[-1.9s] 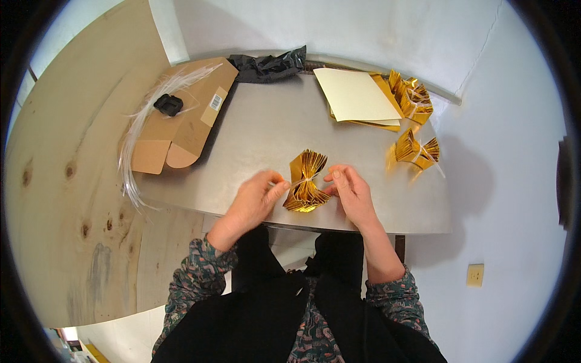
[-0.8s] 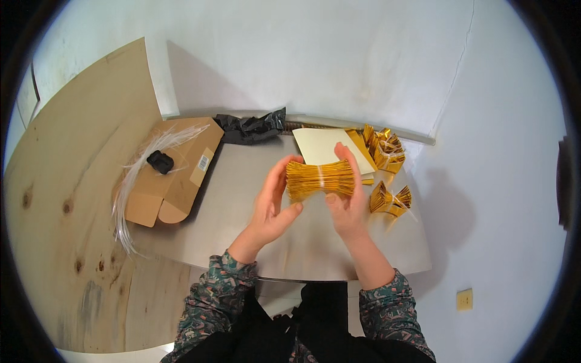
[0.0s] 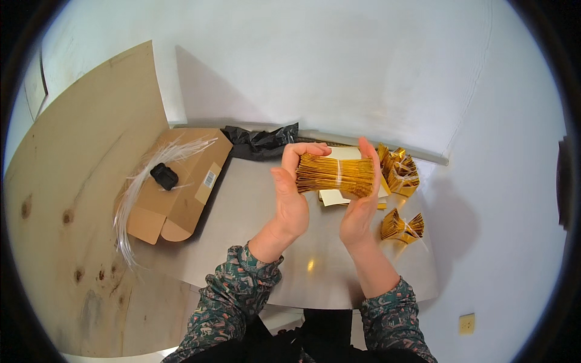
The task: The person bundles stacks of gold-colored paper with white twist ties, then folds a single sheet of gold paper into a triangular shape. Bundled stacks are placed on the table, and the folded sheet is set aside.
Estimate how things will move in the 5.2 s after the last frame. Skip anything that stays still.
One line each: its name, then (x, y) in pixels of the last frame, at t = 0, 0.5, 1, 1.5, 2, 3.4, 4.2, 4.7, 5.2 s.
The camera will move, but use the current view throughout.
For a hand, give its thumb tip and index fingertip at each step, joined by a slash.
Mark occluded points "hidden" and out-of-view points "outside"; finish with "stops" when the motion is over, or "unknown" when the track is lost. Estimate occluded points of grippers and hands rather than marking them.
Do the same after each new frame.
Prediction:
tied bundle of folded gold paper: (337, 174) (350, 189) (355, 191) (355, 187) (358, 189) (341, 190) (320, 183) (332, 197) (339, 205)
left hand: (267, 167)/(319, 153) (326, 179)/(332, 151) (323, 189)/(335, 165) (281, 199)/(330, 128) (257, 200)/(335, 130) (248, 191)/(325, 132) (289, 174)/(324, 182) (295, 184)/(320, 178) (292, 195)/(331, 193)
right hand: (367, 203)/(369, 144) (380, 197)/(379, 156) (396, 191)/(377, 159) (400, 206)/(386, 151) (403, 211)/(392, 143) (391, 220)/(384, 144) (324, 202)/(316, 172) (320, 208)/(313, 170) (325, 223)/(312, 174)

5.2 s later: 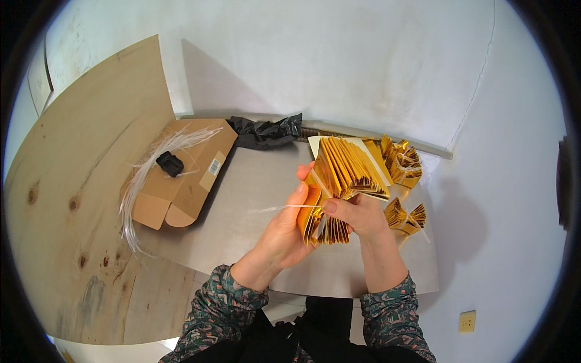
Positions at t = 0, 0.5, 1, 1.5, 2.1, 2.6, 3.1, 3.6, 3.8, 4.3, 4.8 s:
tied bundle of folded gold paper: (338, 189) (344, 198) (347, 199) (349, 207) (333, 231) (331, 247) (316, 220) (398, 253) (425, 248) (437, 259) (409, 250)
left hand: (292, 178)/(331, 179) (297, 203)/(334, 194) (301, 209)/(335, 197) (303, 217)/(333, 200) (309, 258)/(300, 203) (263, 261)/(301, 192) (308, 242)/(299, 209) (374, 275)/(369, 241) (373, 259)/(373, 243) (372, 241)/(374, 242) (368, 240)/(369, 238)
right hand: (323, 205)/(312, 159) (335, 226)/(321, 154) (338, 224)/(316, 164) (335, 247)/(320, 161) (366, 253)/(373, 177) (370, 268)/(374, 200) (360, 262)/(371, 214) (391, 266)/(399, 243) (425, 258)/(422, 238) (446, 264)/(426, 239) (416, 255)/(419, 246)

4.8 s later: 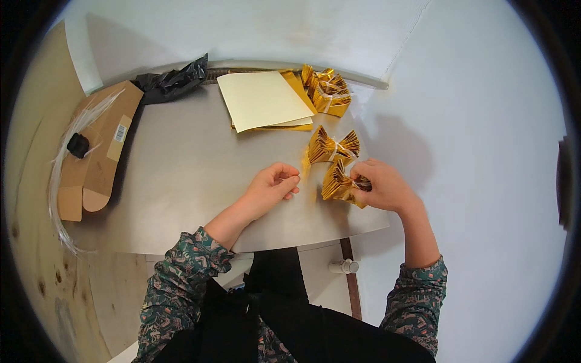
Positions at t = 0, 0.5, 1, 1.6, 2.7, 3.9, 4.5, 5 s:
tied bundle of folded gold paper: (347, 184) (343, 184) (343, 183) (341, 189) (308, 258) (272, 236) (263, 240) (255, 236)
left hand: (297, 178)/(298, 176) (321, 194)/(308, 166) (319, 175)/(312, 161) (321, 200)/(315, 157) (317, 275)/(323, 223) (273, 259)/(250, 194) (273, 277)/(243, 218) (263, 268)/(232, 217)
right hand: (356, 190)/(358, 179) (385, 177)/(378, 162) (369, 183)/(357, 166) (352, 195)/(358, 170) (327, 299)/(314, 232) (290, 291)/(316, 197) (271, 271)/(303, 194) (284, 257)/(306, 243)

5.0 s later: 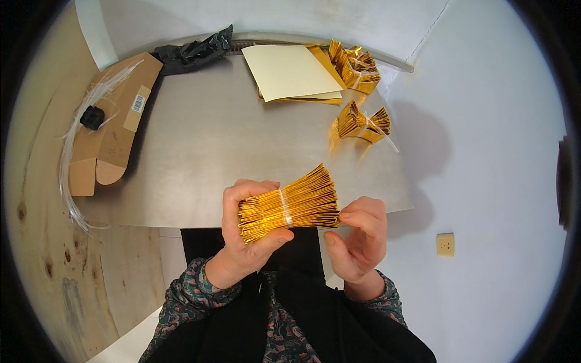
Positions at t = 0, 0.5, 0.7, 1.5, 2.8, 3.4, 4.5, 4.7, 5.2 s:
tied bundle of folded gold paper: (288, 207) (287, 208) (289, 207) (295, 210) (310, 220) (293, 210) (368, 158) (363, 142) (371, 121)
tied bundle of folded gold paper: (364, 123) (364, 123) (364, 123) (364, 123) (364, 123) (364, 123) (364, 123) (364, 123) (370, 100)
left hand: (294, 241)/(262, 186) (298, 239)/(261, 186) (299, 239)/(261, 185) (305, 245)/(269, 191) (301, 265)/(276, 145) (206, 249)/(257, 123) (338, 137)/(330, 154) (337, 150)/(322, 113) (357, 137)/(346, 97)
right hand: (315, 231)/(341, 216) (317, 223)/(340, 214) (319, 221)/(339, 215) (324, 228)/(346, 204) (372, 234)/(349, 160) (361, 231)/(346, 151) (371, 171)/(383, 147) (369, 159)/(383, 134) (371, 134)/(376, 118)

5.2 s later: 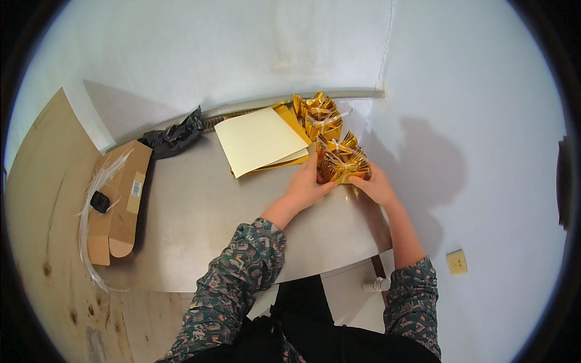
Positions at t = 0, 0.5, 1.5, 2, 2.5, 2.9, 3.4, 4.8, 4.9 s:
tied bundle of folded gold paper: (344, 166) (338, 149) (342, 150) (339, 148) (339, 148) (339, 148) (342, 149) (336, 151) (336, 151)
tied bundle of folded gold paper: (339, 145) (335, 129) stops
left hand: (334, 186)/(317, 149) (330, 165)/(313, 145) (328, 171)/(316, 148) (266, 160)/(272, 162) (198, 179)/(212, 184) (217, 185)/(226, 193) (312, 155)/(309, 150) (300, 168)/(308, 161) (298, 179)/(307, 175)
right hand: (349, 178)/(353, 160) (346, 159)/(351, 147) (347, 162)/(353, 140) (365, 158)/(369, 146) (381, 162)/(381, 164) (351, 153)/(370, 138) (386, 139)/(374, 136) (388, 140)/(379, 139) (385, 140)/(379, 140)

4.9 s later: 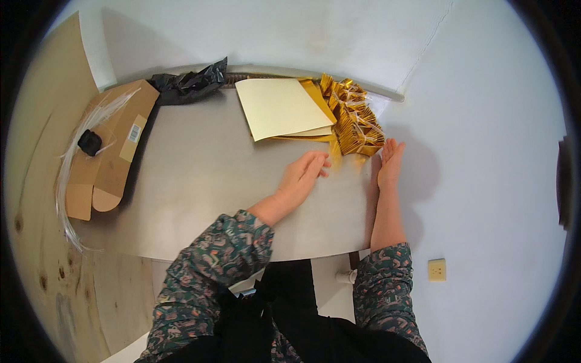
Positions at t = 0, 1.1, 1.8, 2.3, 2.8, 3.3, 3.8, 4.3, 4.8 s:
gold paper sheet with cream back: (281, 108) (281, 108) (282, 106) (273, 113) (219, 202) (230, 227) (237, 234) (236, 240) (245, 257)
left hand: (319, 157)/(324, 155) (310, 162)/(310, 155) (270, 134)/(270, 131) (258, 144)/(258, 140) (254, 256)/(256, 246) (225, 221)/(226, 202) (220, 223)/(220, 203) (221, 222)/(219, 207) (223, 258)/(218, 241)
right hand: (402, 142)/(392, 139) (366, 151)/(384, 148) (372, 158)/(374, 156) (373, 157)/(375, 155) (299, 230)/(290, 207) (287, 254)/(281, 250) (295, 230)/(296, 228) (294, 230)/(295, 225) (304, 229)/(304, 226)

